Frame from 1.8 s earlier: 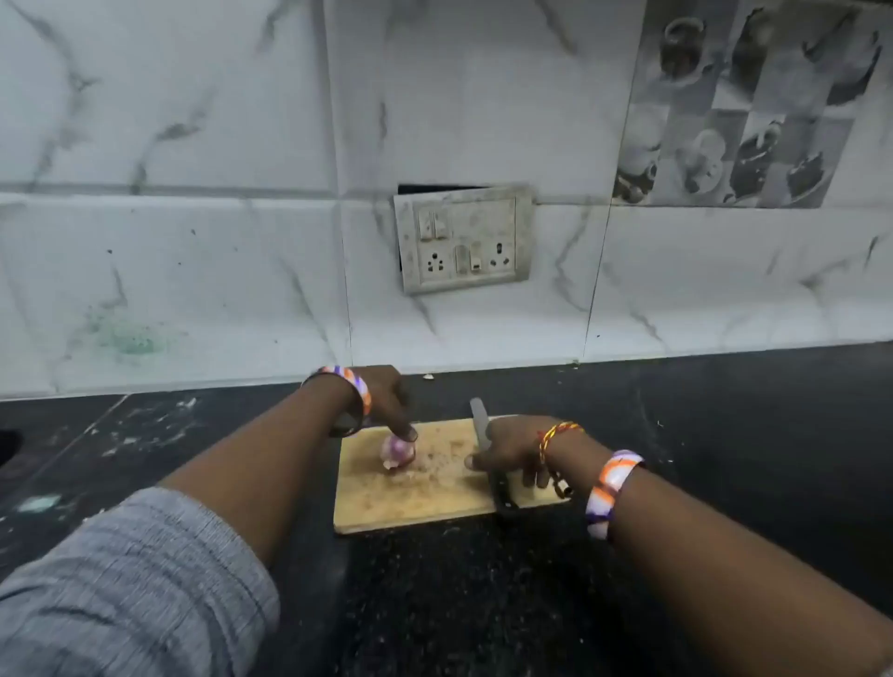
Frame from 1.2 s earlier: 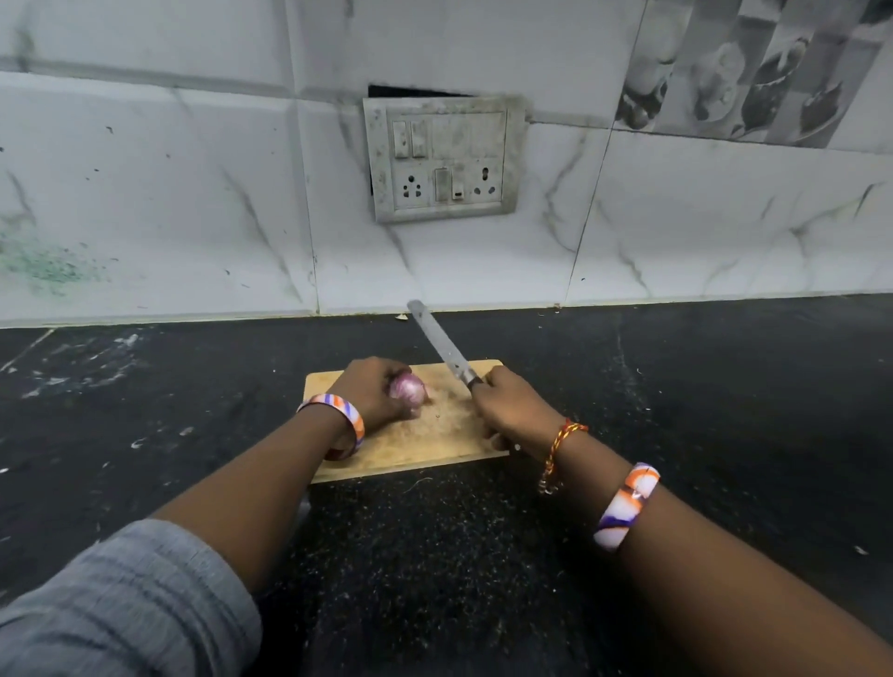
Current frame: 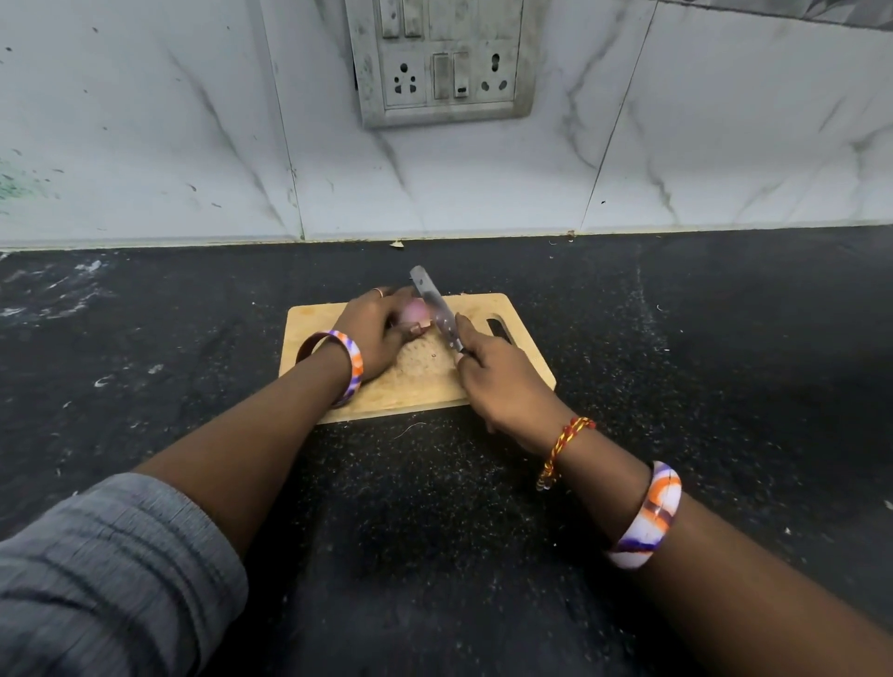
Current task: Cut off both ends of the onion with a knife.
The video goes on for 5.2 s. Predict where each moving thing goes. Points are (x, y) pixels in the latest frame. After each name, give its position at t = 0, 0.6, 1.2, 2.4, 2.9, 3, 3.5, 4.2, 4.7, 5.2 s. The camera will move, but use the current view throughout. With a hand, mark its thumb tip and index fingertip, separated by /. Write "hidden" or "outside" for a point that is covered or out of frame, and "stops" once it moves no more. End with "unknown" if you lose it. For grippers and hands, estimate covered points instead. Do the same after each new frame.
small red onion: (413, 314) (414, 313) (394, 294) (402, 318) (401, 317) (401, 318) (399, 317) (368, 291) (387, 309) (384, 301)
black-handled kitchen knife: (446, 324) (433, 311) (431, 335) (460, 327) (438, 337) (437, 336) (423, 331) (449, 319) (440, 341) (447, 339)
left hand: (415, 321)/(414, 283) (409, 322)/(408, 287) (386, 300)/(378, 267) (426, 335)/(409, 292) (419, 338)/(405, 296) (419, 339)/(405, 296) (414, 335)/(398, 297) (356, 288)/(370, 267) (367, 264)/(377, 322) (372, 292)/(381, 277)
right hand: (464, 350)/(455, 301) (452, 355)/(437, 299) (456, 411)/(437, 335) (473, 345)/(462, 299) (454, 358)/(436, 308) (451, 355)/(432, 307) (438, 392)/(433, 321) (472, 373)/(459, 303) (475, 407)/(448, 323) (477, 375)/(457, 327)

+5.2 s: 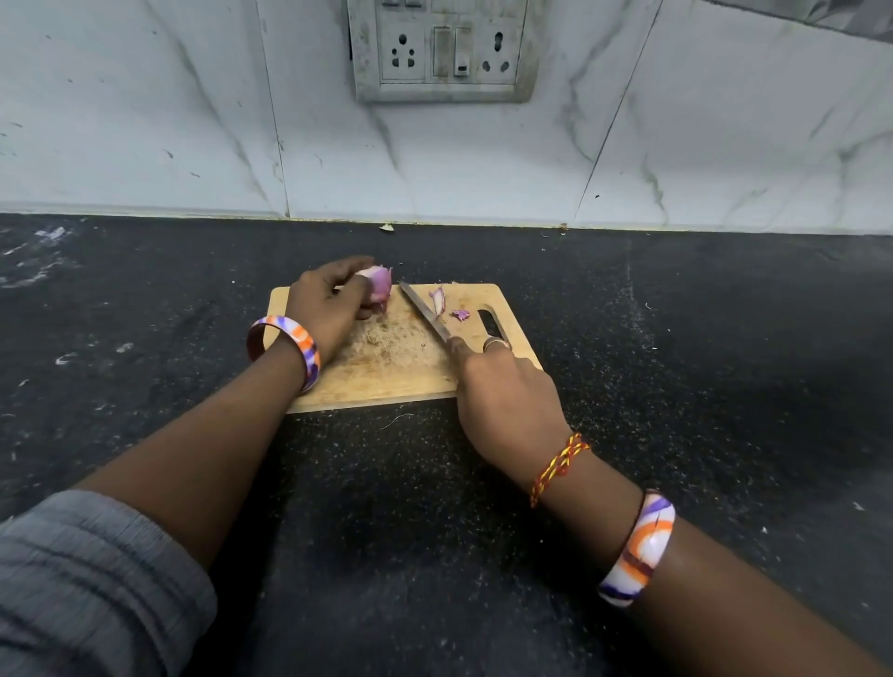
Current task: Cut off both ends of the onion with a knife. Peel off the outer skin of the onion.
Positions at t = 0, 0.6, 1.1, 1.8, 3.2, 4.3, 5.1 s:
small red onion: (374, 285) (382, 296) (375, 284) (360, 272) (386, 292) (385, 284) (400, 283)
black-handled kitchen knife: (438, 328) (464, 329) (489, 353) stops
left hand: (361, 275)/(371, 259) (373, 286)/(393, 274) (376, 288)/(382, 271) (374, 288)/(370, 257) (373, 297)/(373, 271) (369, 265)/(367, 277) (376, 290)/(376, 288)
right hand: (468, 366)/(449, 316) (492, 371)/(476, 326) (393, 294)/(392, 273) (408, 291)/(413, 262) (387, 305)/(394, 276) (387, 287)/(393, 252) (389, 297)/(407, 269)

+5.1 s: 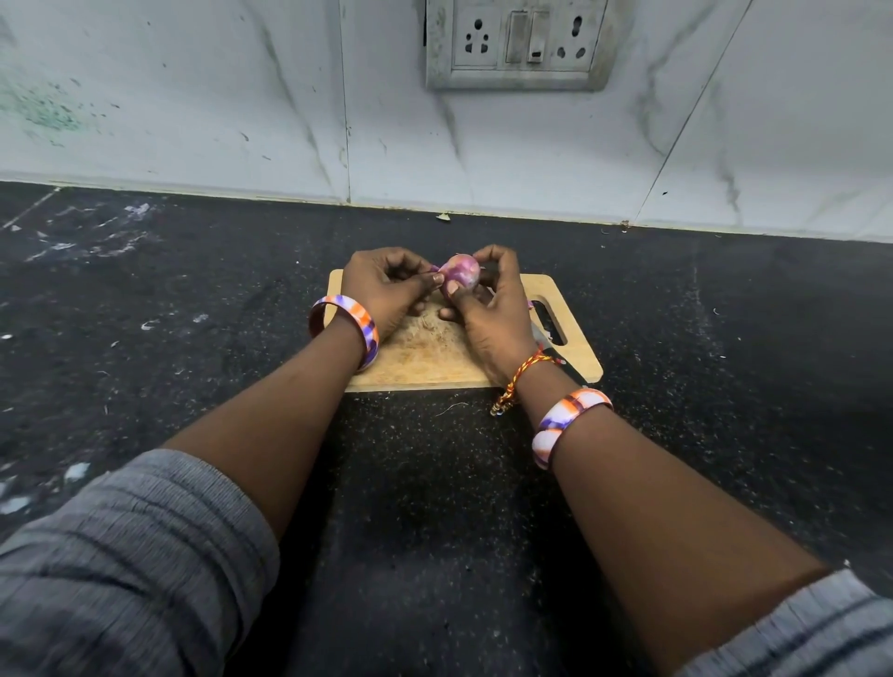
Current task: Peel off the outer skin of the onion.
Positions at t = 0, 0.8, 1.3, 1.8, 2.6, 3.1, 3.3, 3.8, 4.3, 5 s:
small red onion: (460, 272) (452, 273) (442, 281) (445, 278) (454, 274) (451, 279) (452, 278) (449, 282) (449, 282) (444, 288)
left hand: (436, 278)/(437, 275) (434, 265)/(430, 254) (425, 270)/(428, 278) (406, 258)/(411, 268) (384, 268)/(407, 261) (427, 272)/(433, 262) (434, 275)/(437, 264) (427, 279)/(432, 282) (427, 276)/(436, 271) (423, 278)/(430, 279)
right hand: (448, 285)/(470, 258) (456, 279)/(456, 265) (453, 277)/(445, 262) (461, 277)/(447, 263) (433, 297)/(447, 263) (429, 306)/(444, 268) (431, 304)/(446, 268) (429, 305)/(443, 270) stops

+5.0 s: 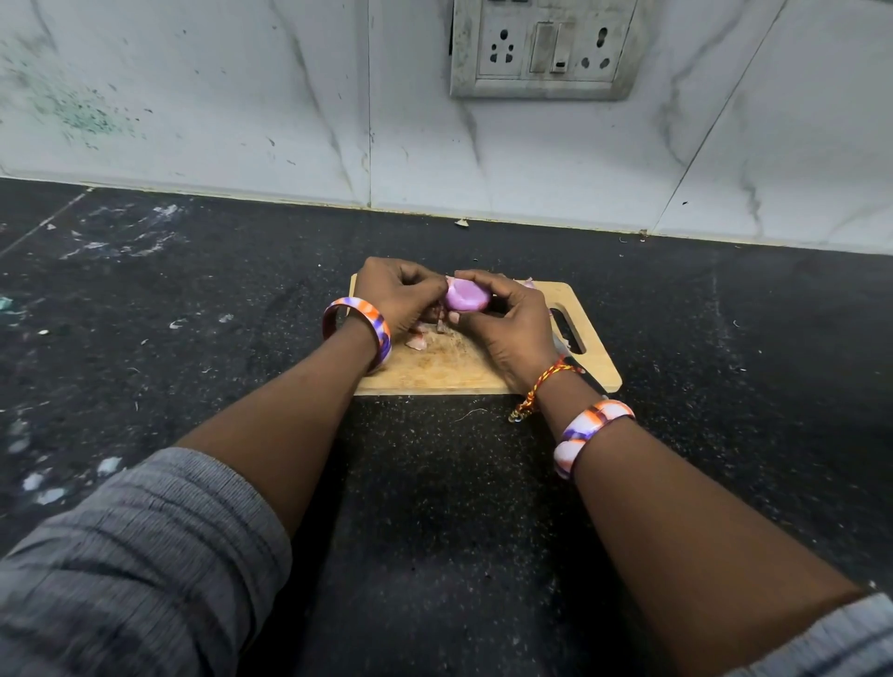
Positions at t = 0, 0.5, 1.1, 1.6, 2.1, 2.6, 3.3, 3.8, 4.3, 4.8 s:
small red onion: (465, 295) (470, 283) (468, 272) (443, 270) (420, 252) (466, 281) (468, 285) (480, 285) (465, 284) (463, 289)
left hand: (444, 284)/(450, 285) (461, 286)/(457, 269) (445, 283)/(454, 264) (445, 273)/(450, 259) (433, 245)/(419, 231) (451, 278)/(458, 263) (429, 286)/(435, 280) (423, 289)/(444, 288) (463, 293)/(468, 259) (455, 289)/(457, 273)
right hand: (448, 317)/(460, 278) (451, 306)/(467, 273) (464, 289)/(470, 270) (453, 301)/(463, 300) (467, 316)/(473, 271) (462, 306)/(469, 267) (463, 297)/(483, 277) (484, 281)/(480, 264) (472, 277)/(465, 270) (467, 277)/(461, 271)

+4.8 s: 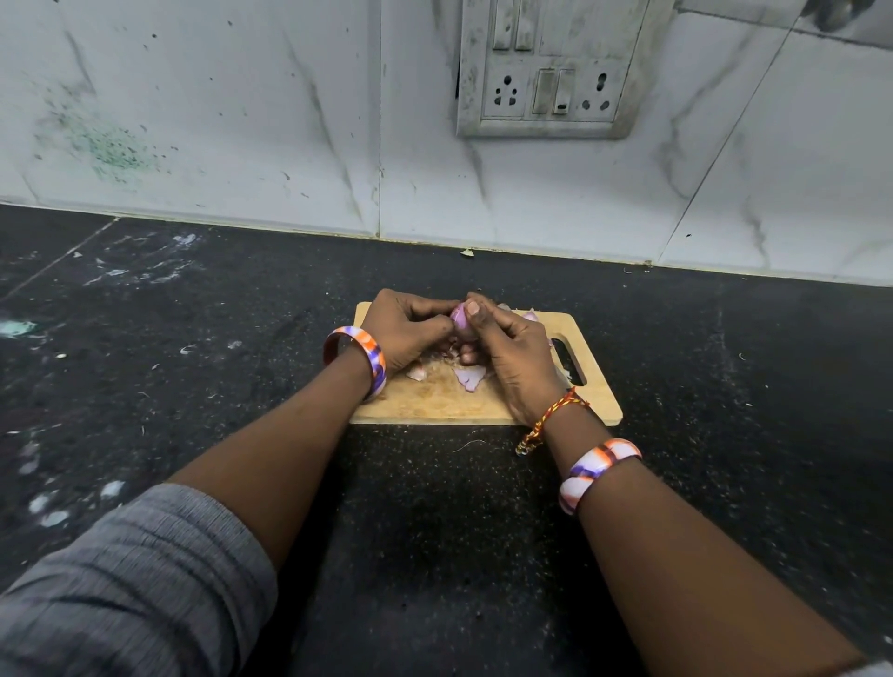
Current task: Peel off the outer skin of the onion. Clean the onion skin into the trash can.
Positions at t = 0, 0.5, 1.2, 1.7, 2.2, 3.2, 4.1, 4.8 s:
small red onion: (465, 320) (467, 319) (467, 320) (486, 324) (491, 323) (517, 310) (610, 313) (546, 301)
left hand: (456, 320)/(458, 304) (455, 320)/(455, 313) (448, 312)/(452, 320) (438, 327)/(442, 323) (433, 313)/(457, 328) (441, 306)/(445, 313) (542, 330)/(555, 310) (473, 314)/(472, 324)
right hand: (468, 308)/(463, 302) (452, 311)/(453, 302) (479, 306)/(454, 321) (500, 307)/(478, 308) (468, 342)/(487, 296) (497, 331)/(502, 278) (579, 326)/(603, 290) (535, 317)/(539, 289)

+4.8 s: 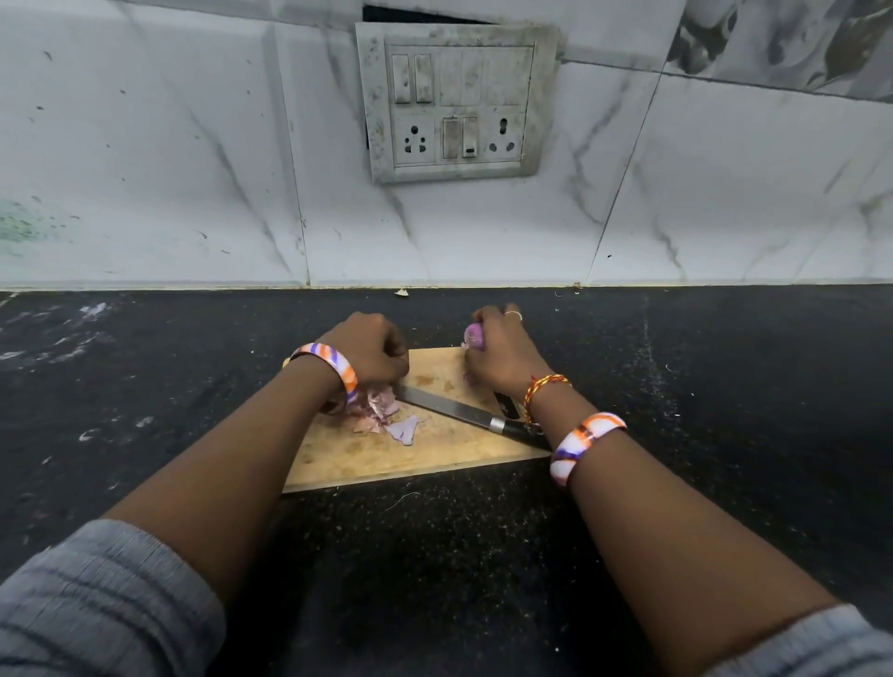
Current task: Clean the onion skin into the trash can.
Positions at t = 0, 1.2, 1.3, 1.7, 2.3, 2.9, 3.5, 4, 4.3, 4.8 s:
black-handled kitchen knife: (488, 420) (553, 432) (570, 443) (534, 450) (434, 461) (337, 453) (299, 512) (299, 491) (476, 383) (527, 366)
pile of onion peels: (375, 413) (375, 413) (375, 413) (375, 413) (375, 413) (318, 464) (274, 510) stops
left hand: (402, 358)/(404, 367) (328, 377)/(342, 370) (330, 377)/(341, 372) (304, 390)/(322, 387) (264, 333)/(271, 340) (232, 313)/(254, 328) (213, 305)/(239, 326) (227, 314)/(243, 328) (343, 330)/(341, 330) (479, 360)/(478, 328)
right hand: (466, 352)/(468, 324) (594, 448)/(579, 429) (612, 457)/(602, 442) (584, 460)/(565, 442) (490, 470)/(474, 455) (404, 445)/(389, 433) (371, 490)/(356, 482) (350, 475)/(346, 461) (501, 386)/(505, 384) (540, 378)/(551, 381)

